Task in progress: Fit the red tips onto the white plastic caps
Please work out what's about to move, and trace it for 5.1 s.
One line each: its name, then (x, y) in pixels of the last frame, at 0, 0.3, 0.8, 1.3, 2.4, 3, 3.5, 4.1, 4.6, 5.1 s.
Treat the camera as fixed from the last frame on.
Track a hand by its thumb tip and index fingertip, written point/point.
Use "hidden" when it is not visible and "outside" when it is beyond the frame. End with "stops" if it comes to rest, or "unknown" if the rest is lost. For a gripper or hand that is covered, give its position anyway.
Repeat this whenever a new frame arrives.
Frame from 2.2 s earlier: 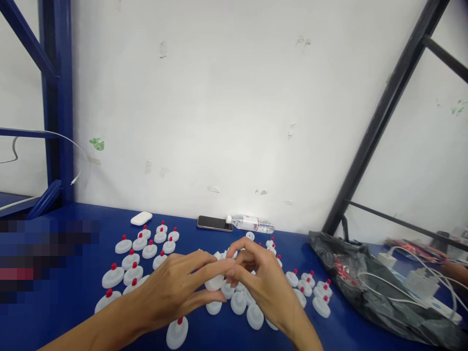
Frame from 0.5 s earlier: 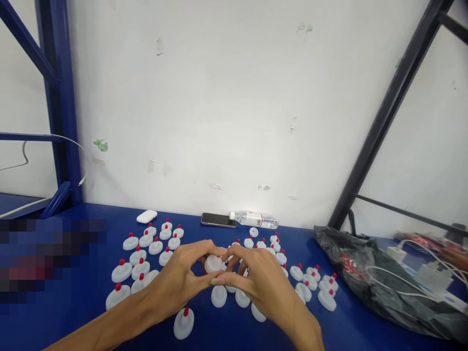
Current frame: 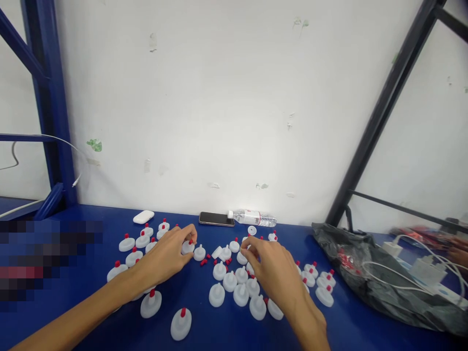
white plastic cap: (200, 253) (200, 253) (195, 256) (209, 249) (217, 258) (215, 263) (213, 268) (213, 255) (197, 271) hidden
small red tip: hidden hidden hidden (239, 243) hidden (218, 254) (219, 258) (212, 247) (205, 262) hidden
left hand: (192, 250)/(193, 245) (193, 254)/(201, 242) (195, 261)/(201, 257) (210, 253)/(215, 243) (222, 268)/(227, 250) (226, 272)/(226, 255) (228, 277)/(227, 261) (217, 262)/(215, 251) (205, 269)/(213, 252) (219, 296)/(220, 287)
right hand: (246, 249)/(242, 255) (266, 265)/(257, 268) (269, 281)/(261, 287) (244, 247)/(239, 245) (217, 271)/(220, 240) (214, 275)/(210, 251) (217, 266)/(213, 261) (240, 239)/(237, 251) (269, 285)/(266, 290) (274, 299)/(265, 298)

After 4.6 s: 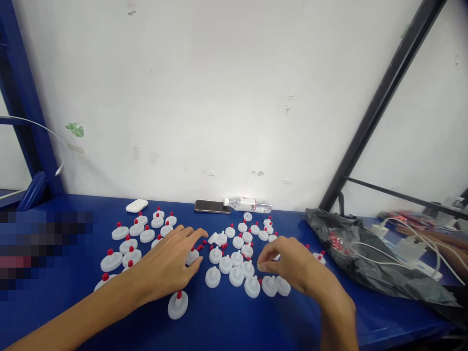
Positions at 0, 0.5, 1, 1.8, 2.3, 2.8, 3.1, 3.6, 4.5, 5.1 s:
white plastic cap: (213, 278) (212, 273) (217, 257) (213, 258) (215, 261) (264, 239) (263, 256) stops
white plastic cap: (269, 286) (269, 286) (269, 286) (269, 286) (269, 286) (269, 286) (269, 286) (250, 263) (211, 252) (212, 248)
small red tip: hidden hidden (223, 247) (219, 260) (216, 269) hidden hidden hidden (268, 250) (268, 250)
left hand: (200, 254)/(208, 238) (214, 279)/(216, 270) (219, 264)/(224, 252) (218, 262)/(220, 253) (215, 271)/(220, 249) (214, 261)/(229, 252) (216, 267)/(229, 267) (226, 281)/(236, 254) (215, 252)/(224, 245) (213, 257)/(218, 235)
right hand: (263, 267)/(260, 271) (268, 279)/(259, 278) (227, 246)/(225, 242) (216, 258)/(219, 251) (208, 285)/(201, 239) (256, 227)/(259, 237) (267, 247)/(263, 247) (251, 259)/(251, 260) (253, 241)/(251, 245) (235, 227)/(229, 224)

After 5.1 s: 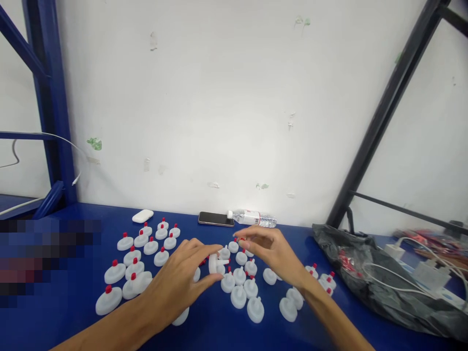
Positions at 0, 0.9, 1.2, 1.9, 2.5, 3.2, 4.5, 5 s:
white plastic cap: (215, 263) (216, 261) (215, 263) (256, 233) (261, 245) (258, 244) hidden hidden
white plastic cap: (288, 309) (288, 309) (288, 309) (288, 309) (288, 309) (288, 311) (214, 264) (214, 267)
small red tip: (237, 239) (230, 253) (227, 261) hidden hidden hidden hidden hidden
small red tip: hidden hidden hidden hidden hidden hidden (247, 248) (222, 262)
left hand: (216, 273)/(222, 249) (224, 273)/(224, 252) (223, 273)/(224, 253) (214, 287)/(229, 269) (211, 275)/(229, 271) (210, 276)/(229, 274) (218, 270)/(220, 251) (221, 273)/(221, 253)
right hand: (239, 242)/(233, 238) (224, 268)/(232, 257) (227, 269)/(229, 262) (255, 236)/(247, 224) (260, 243)/(263, 248) (293, 307)/(295, 310) (248, 248)/(245, 250) (220, 270)/(221, 263)

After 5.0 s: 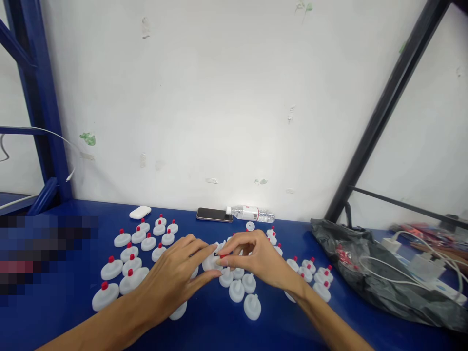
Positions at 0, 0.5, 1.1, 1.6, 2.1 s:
white plastic cap: (211, 262) (211, 261) (250, 233) (256, 277) (256, 277)
left hand: (218, 269)/(219, 249) (215, 267)/(222, 248) (205, 279)/(223, 264) (205, 271)/(225, 263) (205, 269)/(224, 266)
right hand: (217, 266)/(219, 258) (225, 270)/(221, 241) (251, 231)/(245, 227) (258, 266)/(257, 267) (252, 248)/(249, 253)

